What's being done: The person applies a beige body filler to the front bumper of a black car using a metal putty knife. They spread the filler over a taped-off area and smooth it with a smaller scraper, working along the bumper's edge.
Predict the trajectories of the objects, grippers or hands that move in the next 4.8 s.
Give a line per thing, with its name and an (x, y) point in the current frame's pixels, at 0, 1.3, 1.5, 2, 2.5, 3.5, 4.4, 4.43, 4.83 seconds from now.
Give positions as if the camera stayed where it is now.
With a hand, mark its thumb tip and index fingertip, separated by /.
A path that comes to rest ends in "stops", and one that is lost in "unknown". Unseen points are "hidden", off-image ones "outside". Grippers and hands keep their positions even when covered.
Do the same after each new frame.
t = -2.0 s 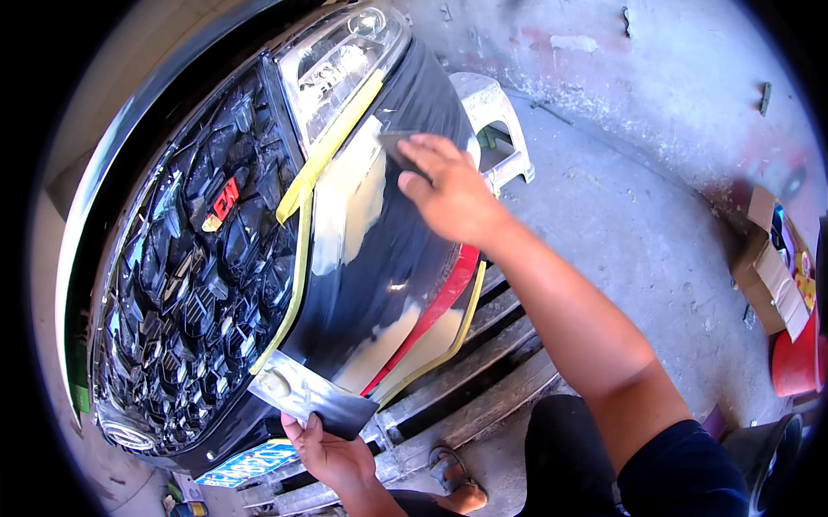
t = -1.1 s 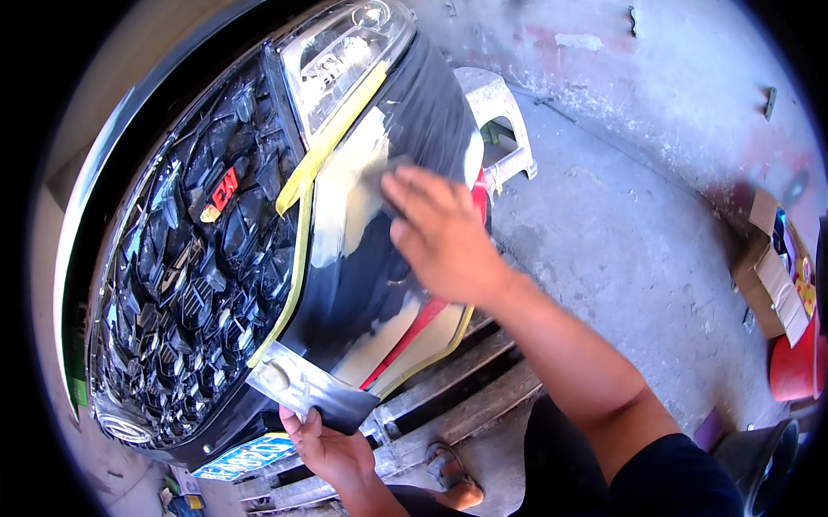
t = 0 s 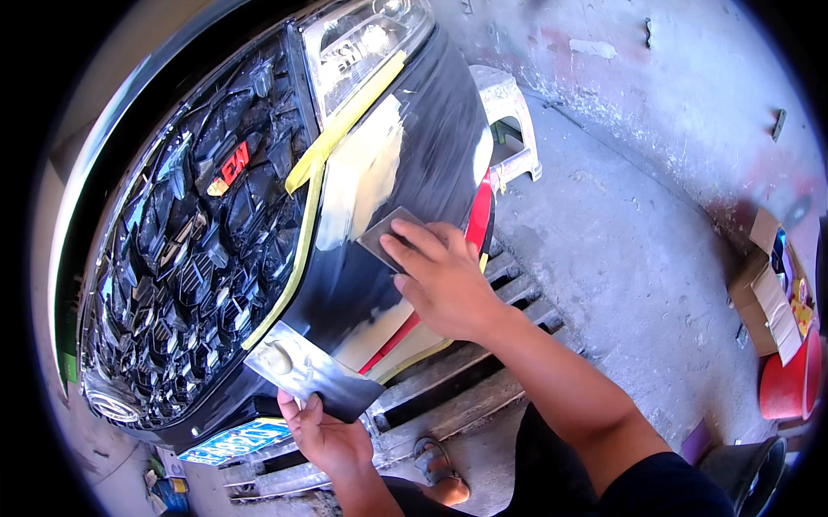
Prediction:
small dark metal scraper: (397, 239) (452, 366) (494, 348) (460, 386) (466, 383) (433, 390) (371, 457) (372, 454) (396, 410)
wide metal putty blade with beige filler: (312, 372) (344, 361) (344, 363) (402, 369) (405, 400) (411, 442) (330, 499) (325, 499) (354, 471)
left hand: (309, 402)/(288, 369) (343, 389)/(316, 356) (348, 393)/(315, 364) (412, 411)/(388, 365) (418, 428)/(420, 394) (401, 451)/(396, 427) outside/(323, 512) outside/(319, 510) (353, 484)/(339, 468)
right hand: (405, 277)/(392, 238) (471, 391)/(454, 359) (512, 357)/(483, 338) (471, 383)/(467, 364) (476, 375)/(463, 344) (469, 402)/(428, 410) (399, 477)/(370, 463) (398, 476)/(370, 459) (411, 433)/(384, 404)

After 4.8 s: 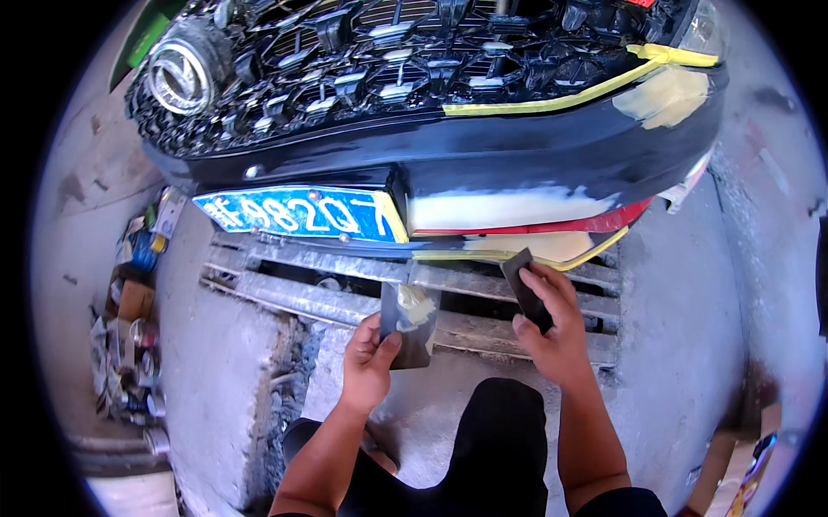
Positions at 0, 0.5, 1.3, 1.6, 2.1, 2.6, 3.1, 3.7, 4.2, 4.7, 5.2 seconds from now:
small dark metal scraper: (529, 290) (464, 224) (450, 207) (452, 214) (447, 201) (449, 210) (451, 207) (446, 218) (447, 232) (447, 210) (448, 238)
wide metal putty blade with beige filler: (409, 324) (431, 342) (488, 345) (487, 344) (484, 342) (482, 339) (485, 340) (481, 339) stops
left hand: (396, 338)/(394, 310) (419, 348)/(428, 328) (472, 359)/(477, 343) unknown
right hand: (521, 322)/(524, 276) (455, 264)/(455, 220) (439, 242)/(435, 203) (440, 253)/(434, 212) (434, 242)/(431, 199) (434, 245)/(430, 204) (437, 246)/(434, 202) (430, 257)/(432, 216) (431, 270)/(433, 232) (429, 249)/(427, 206) (430, 275)/(430, 236)

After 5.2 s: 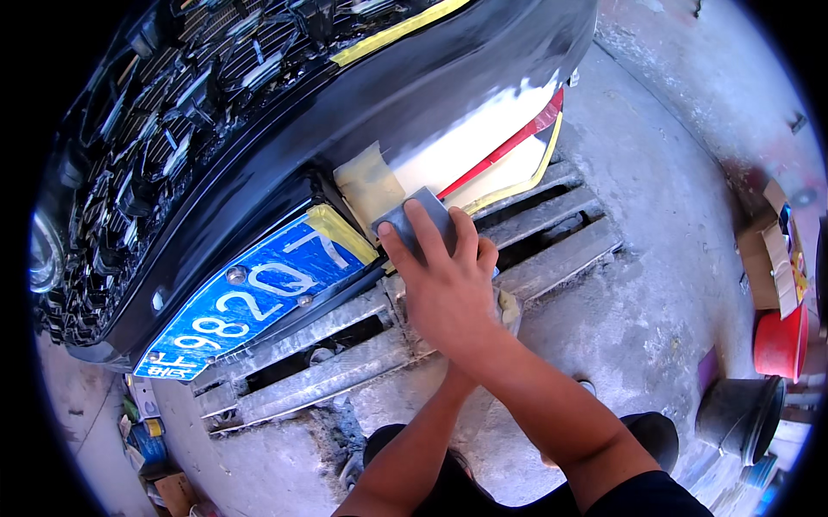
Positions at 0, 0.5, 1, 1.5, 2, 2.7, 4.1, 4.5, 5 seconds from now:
small dark metal scraper: (413, 224) (407, 219) (404, 175) (440, 241) (503, 317) (487, 293) (416, 426) (408, 433) (322, 367)
wide metal putty blade with beige filler: (506, 310) (503, 308) (490, 303) (475, 297) (458, 291) (475, 349) (439, 481) (434, 485) (379, 419)
left hand: (501, 321)/(497, 292) (502, 328)/(492, 298) (504, 326)/(496, 300) (483, 317)/(477, 296) (457, 306)/(451, 279) (458, 360)/(467, 327) (435, 498)/(414, 465) (432, 504)/(405, 472) (382, 445)/(349, 412)
right hand: (421, 277)/(392, 234) (418, 269)/(388, 226) (419, 238)/(381, 185) (455, 293)/(429, 244) (509, 352)/(493, 319) (511, 286)/(477, 277) (413, 243)/(357, 208) (414, 249)/(359, 222) (477, 356)/(419, 352)

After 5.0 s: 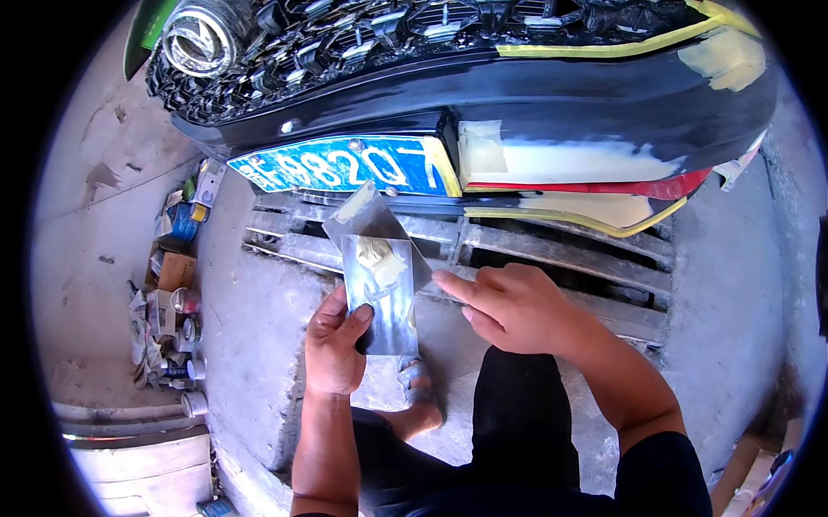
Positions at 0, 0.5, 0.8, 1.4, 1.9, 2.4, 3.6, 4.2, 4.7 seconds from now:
small dark metal scraper: (374, 235) (390, 228) (378, 233) (384, 242) (390, 245) (389, 248) (393, 254) stops
left hand: (368, 312)/(366, 275) (381, 302)/(382, 267) (370, 303)/(371, 272) (370, 307)/(371, 279) (375, 308)/(378, 280) (375, 310)/(377, 283) (374, 314)/(378, 289) stops
right hand: (475, 306)/(439, 267) (468, 311)/(425, 293) (472, 290)/(447, 243) (494, 210)/(469, 148) (495, 214)/(468, 157) (489, 218)/(468, 159) (468, 243)/(473, 178) (459, 244)/(465, 182) (460, 240)/(466, 182)

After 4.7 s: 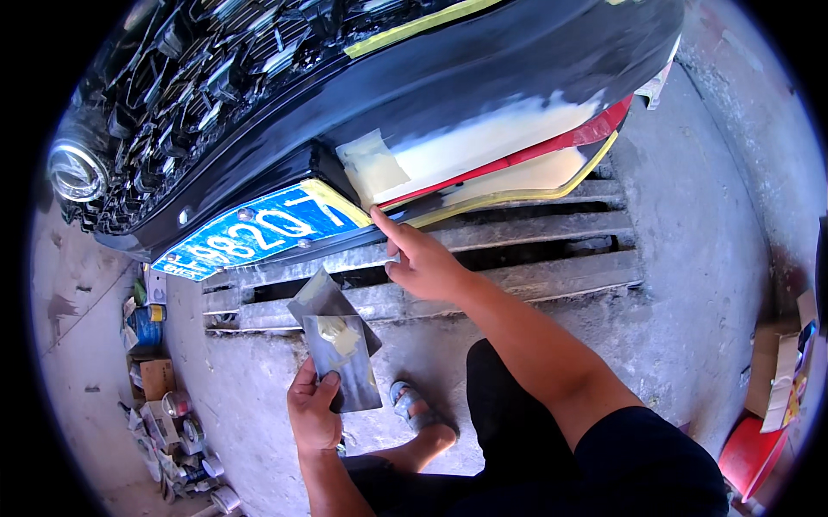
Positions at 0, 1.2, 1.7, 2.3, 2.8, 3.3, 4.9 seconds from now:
small dark metal scraper: (333, 311) (335, 304) (410, 315) (428, 155) (417, 188) (411, 164) (452, 164)
wide metal putty blade with beige filler: (342, 363) (343, 356) (402, 374) (375, 342) (368, 335) (364, 330) (326, 309)
left hand: (334, 377)/(328, 349) (334, 374)/(326, 344) (389, 394)/(392, 348) (368, 361)/(356, 330) (362, 354)/(351, 324) (357, 350)/(347, 321) (331, 332)/(307, 306)
right hand: (392, 268)/(375, 207) (395, 281)/(387, 234) (426, 300)/(398, 321) (419, 205)/(406, 151) (420, 227)/(399, 182) (414, 216)/(391, 165) (442, 203)/(435, 154)

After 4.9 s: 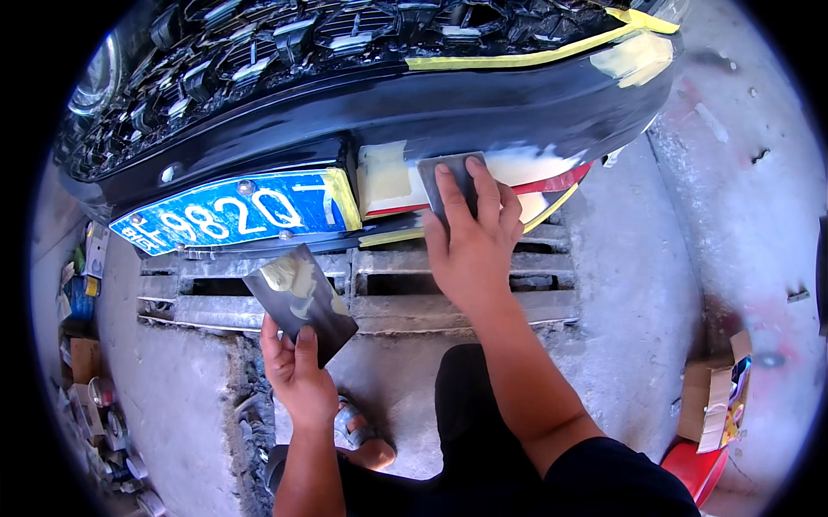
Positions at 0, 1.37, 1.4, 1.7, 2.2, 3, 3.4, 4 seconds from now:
small dark metal scraper: (454, 187) (435, 198) (435, 201) (450, 210) (433, 206) (470, 184) (462, 179) (475, 166)
right hand: (435, 221)/(443, 176) (420, 234)/(417, 191) (420, 237)/(417, 194) (435, 244)/(437, 201) (423, 241)/(419, 197) (453, 214)/(456, 172) (446, 212)/(449, 172) (451, 201)/(459, 158)

